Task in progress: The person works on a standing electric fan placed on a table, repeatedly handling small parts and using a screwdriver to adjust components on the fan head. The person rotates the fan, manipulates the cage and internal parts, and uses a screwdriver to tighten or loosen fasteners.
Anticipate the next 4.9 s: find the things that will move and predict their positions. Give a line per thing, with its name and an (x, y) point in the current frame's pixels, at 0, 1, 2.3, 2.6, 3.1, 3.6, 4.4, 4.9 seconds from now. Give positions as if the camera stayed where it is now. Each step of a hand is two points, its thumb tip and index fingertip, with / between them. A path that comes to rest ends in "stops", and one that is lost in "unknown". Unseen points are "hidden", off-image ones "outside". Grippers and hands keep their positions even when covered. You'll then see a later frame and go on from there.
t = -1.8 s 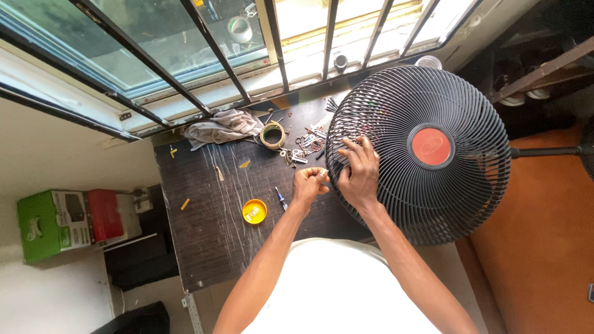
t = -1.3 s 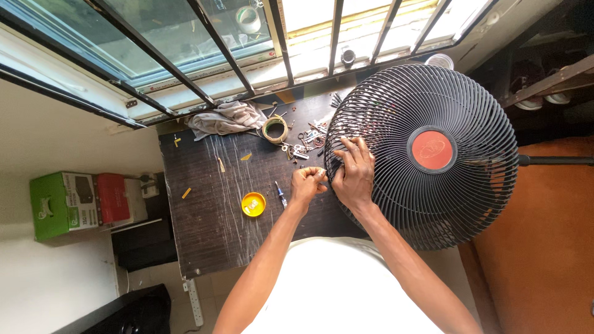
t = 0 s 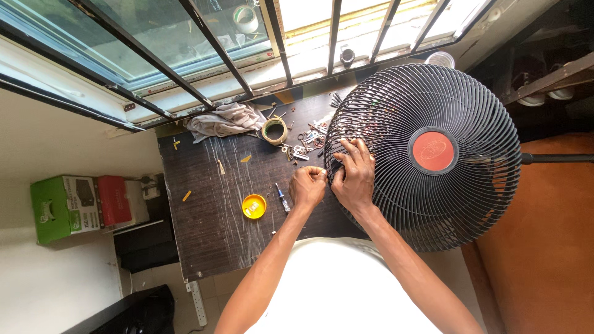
blue-handled small screwdriver: (282, 198) (282, 198) (282, 198) (268, 197) (271, 188) (307, 189) (322, 180) (319, 175)
left hand: (325, 172)/(323, 175) (326, 172)/(322, 173) (285, 190)/(286, 190) (291, 203)/(280, 205) (300, 188)/(304, 194) (310, 173)/(315, 175) (335, 180)/(328, 166) (335, 179)/(330, 169)
right hand: (345, 171)/(337, 156) (344, 171)/(337, 159) (315, 187)/(304, 182) (303, 208)/(298, 204) (296, 201)/(297, 186) (326, 183)/(327, 174) (344, 169)/(335, 164) (344, 166)/(334, 163)

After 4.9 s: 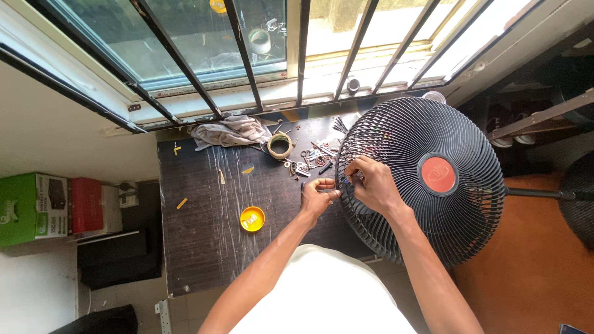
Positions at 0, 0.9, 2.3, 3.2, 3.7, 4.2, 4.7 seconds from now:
right hand: (357, 178)/(349, 174) (339, 176)/(348, 171) (340, 175)/(342, 165) (342, 175)/(343, 158) (342, 178)/(339, 162) (354, 182)/(337, 155) (344, 181)/(342, 158)

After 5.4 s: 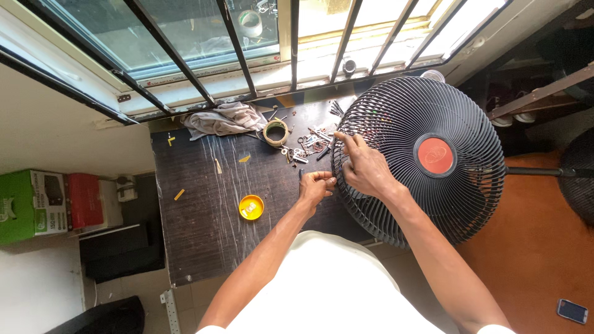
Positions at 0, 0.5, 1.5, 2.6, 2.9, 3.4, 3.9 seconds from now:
blue-handled small screwdriver: (344, 154) (343, 157) (343, 154) (274, 199) (267, 192) (270, 187) (270, 187)
left hand: (335, 180)/(334, 176) (333, 180)/(333, 176) (333, 179)/(332, 176) (243, 222)/(240, 219) (244, 234)/(234, 220) (246, 238)/(239, 224) (264, 210)/(269, 217)
right hand: (350, 164)/(339, 133) (340, 164)/(341, 142) (339, 156)/(344, 143) (269, 209)/(279, 208) (263, 205)/(265, 201) (236, 217)/(237, 211) (259, 208)/(259, 210)

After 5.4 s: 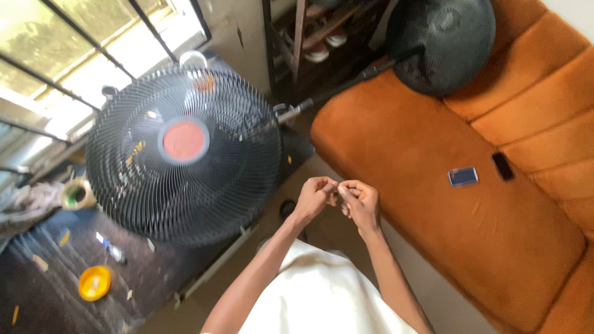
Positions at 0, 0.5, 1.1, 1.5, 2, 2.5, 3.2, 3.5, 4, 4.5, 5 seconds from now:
small metal screw: (338, 186) (324, 94) (292, 86) (285, 97) (277, 105) (288, 82) (291, 78) (288, 82) (287, 87) (291, 81) (279, 104)
left hand: (334, 184)/(337, 192) (319, 94)/(326, 104) (296, 121)/(295, 118) (279, 143)/(281, 125) (279, 126)/(290, 115) (286, 85)/(289, 85) (288, 80)/(293, 81) (286, 85)/(289, 86) (284, 89)/(288, 91) (272, 92)/(273, 92) (292, 106)/(254, 92)
right hand: (341, 191)/(339, 192) (327, 92)/(327, 97) (293, 84)/(293, 89) (285, 94)/(285, 98) (277, 102)/(277, 106) (290, 76)/(293, 81) (293, 71)/(296, 77) (291, 76)/(293, 82) (288, 82)/(292, 88) (294, 63)/(298, 68) (277, 100)/(280, 104)

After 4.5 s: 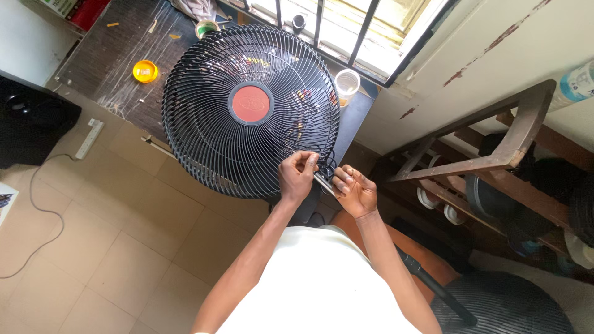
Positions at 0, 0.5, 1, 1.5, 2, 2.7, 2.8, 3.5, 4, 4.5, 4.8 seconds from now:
small metal screw: (336, 173) (326, 163) (324, 167) (327, 162) (327, 160) (327, 160) (327, 161) (329, 162) (329, 163) (328, 163) hidden
left hand: (316, 154)/(317, 155) (315, 179)/(311, 136) (315, 178)/(308, 137) (312, 178)/(307, 137) (312, 177)/(308, 137) (311, 176)/(308, 138) (311, 176)/(308, 138) (313, 176)/(309, 138) (314, 177)/(310, 139) (314, 179)/(310, 140) (311, 182)/(302, 155)
right hand: (357, 171)/(353, 176) (330, 161)/(327, 165) (328, 165)/(325, 170) (331, 160)/(329, 165) (330, 159)/(328, 163) (330, 159)/(328, 160) (330, 159)/(328, 160) (332, 160)/(330, 163) (332, 161)/(331, 163) (334, 161)/(332, 163) (333, 159)/(336, 170)

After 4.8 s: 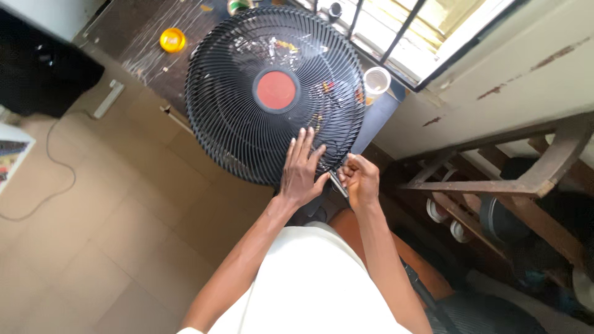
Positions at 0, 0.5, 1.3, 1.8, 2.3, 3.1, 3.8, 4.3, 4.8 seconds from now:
blue-handled small screwdriver: hidden (208, 38) (208, 38) (208, 38) (217, 26) (162, 82) (260, 223) (322, 235) (390, 197)
black standing fan with red hub: (276, 90) (276, 90) (276, 90) (276, 90) (276, 90) (276, 90) (276, 90) (276, 90) (293, 76)
left hand: (327, 175)/(323, 146) (260, 181)/(265, 171) (89, 133)/(101, 122) (47, 48)/(71, 41) (86, 22)/(93, 16) (126, 41)/(131, 42) (243, 199)/(249, 199) (323, 216)/(329, 218) (344, 199)/(342, 182)
right hand: (353, 155)/(354, 167) (269, 154)/(260, 142) (101, 114)/(97, 97) (152, 37)/(146, 34) (194, 20)/(197, 28) (131, 66)/(135, 68) (240, 226)/(243, 225) (312, 240)/(306, 236) (389, 200)/(383, 202)

